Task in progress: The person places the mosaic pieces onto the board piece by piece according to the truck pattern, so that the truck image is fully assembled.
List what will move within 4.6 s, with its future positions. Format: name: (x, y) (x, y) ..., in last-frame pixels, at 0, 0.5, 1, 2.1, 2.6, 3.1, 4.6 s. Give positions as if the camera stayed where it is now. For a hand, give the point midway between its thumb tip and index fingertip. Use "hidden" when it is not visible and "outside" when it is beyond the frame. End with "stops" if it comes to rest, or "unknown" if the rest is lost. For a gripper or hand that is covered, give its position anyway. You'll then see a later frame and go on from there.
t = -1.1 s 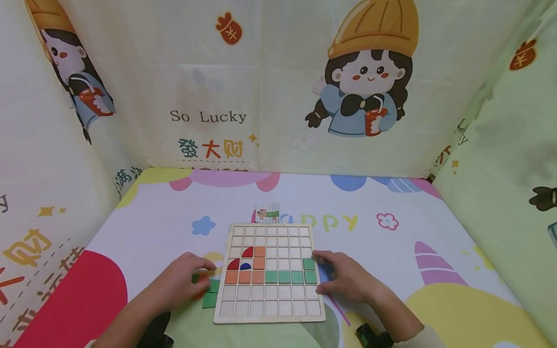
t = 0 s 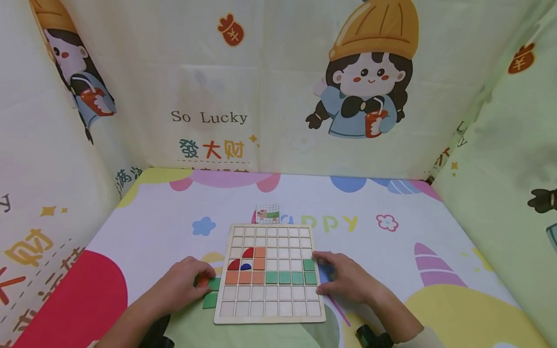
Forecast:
green square tile: (214, 284) (214, 284) (214, 279) (220, 269) (233, 266) (247, 264) (280, 263)
left hand: (211, 290) (210, 288) (211, 285) (216, 275) (229, 271) (244, 270) (280, 266)

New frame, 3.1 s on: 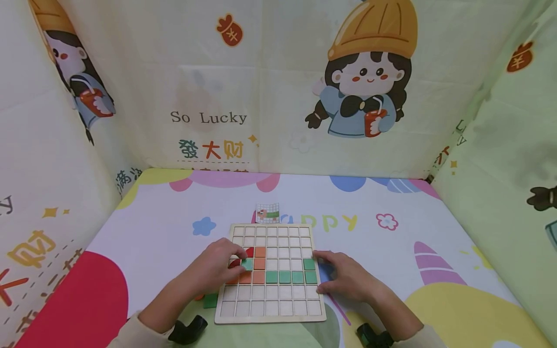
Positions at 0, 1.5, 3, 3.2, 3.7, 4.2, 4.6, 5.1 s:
green square tile: (247, 264) (281, 263) (295, 264) stops
left hand: (244, 270) (280, 266) (295, 266) (296, 265) (298, 266) (299, 265) (299, 263) (287, 256)

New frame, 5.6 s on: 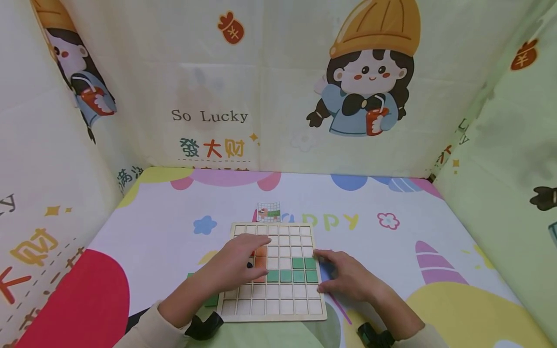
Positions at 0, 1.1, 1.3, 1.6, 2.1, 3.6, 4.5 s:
green square tile: (211, 301) (211, 301) (211, 301) (211, 301) (211, 298) (214, 286) (215, 279)
left hand: (268, 259) (230, 270) (223, 273) (218, 281) (211, 293) (211, 290) (212, 285)

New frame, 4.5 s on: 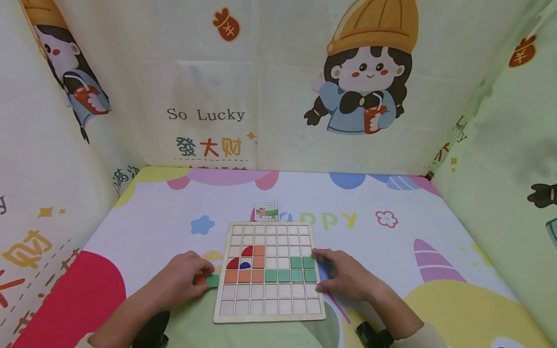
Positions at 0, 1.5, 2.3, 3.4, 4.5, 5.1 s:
green square tile: (212, 280) (258, 262) (277, 261) (283, 263) stops
left hand: (209, 286) (254, 265) (276, 264) (282, 264) stops

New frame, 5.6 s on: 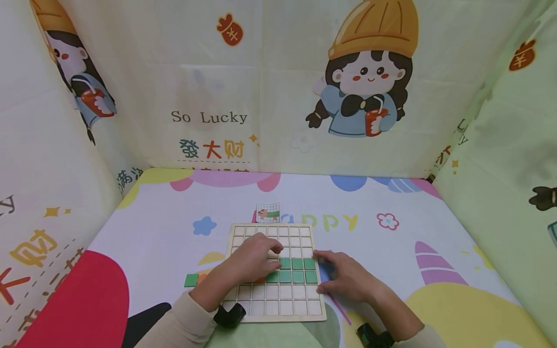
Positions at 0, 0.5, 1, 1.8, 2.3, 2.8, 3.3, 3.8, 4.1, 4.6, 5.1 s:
green square tile: (191, 280) (191, 280) (191, 280) (191, 280) (191, 280) (192, 280) (191, 279) (192, 279) (190, 272) (204, 264) (222, 262)
left hand: (281, 261) (263, 258) (245, 261) (218, 268) (199, 275) (190, 286) (188, 285) (186, 284) (186, 279) (200, 271) (218, 267)

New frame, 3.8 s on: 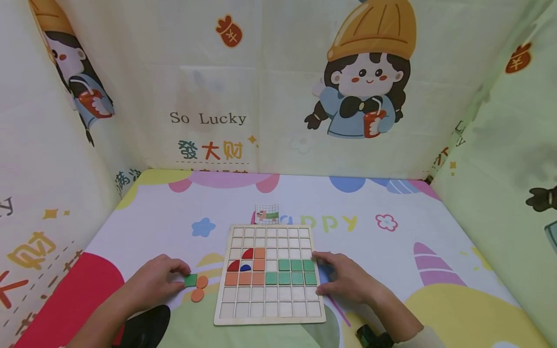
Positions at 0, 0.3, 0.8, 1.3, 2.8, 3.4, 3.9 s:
green square tile: (191, 280) (189, 274) (202, 266) (221, 264) (258, 262) (269, 263) (272, 264)
left hand: (185, 286) (185, 281) (199, 272) (217, 268) (254, 265) (266, 264) (269, 265)

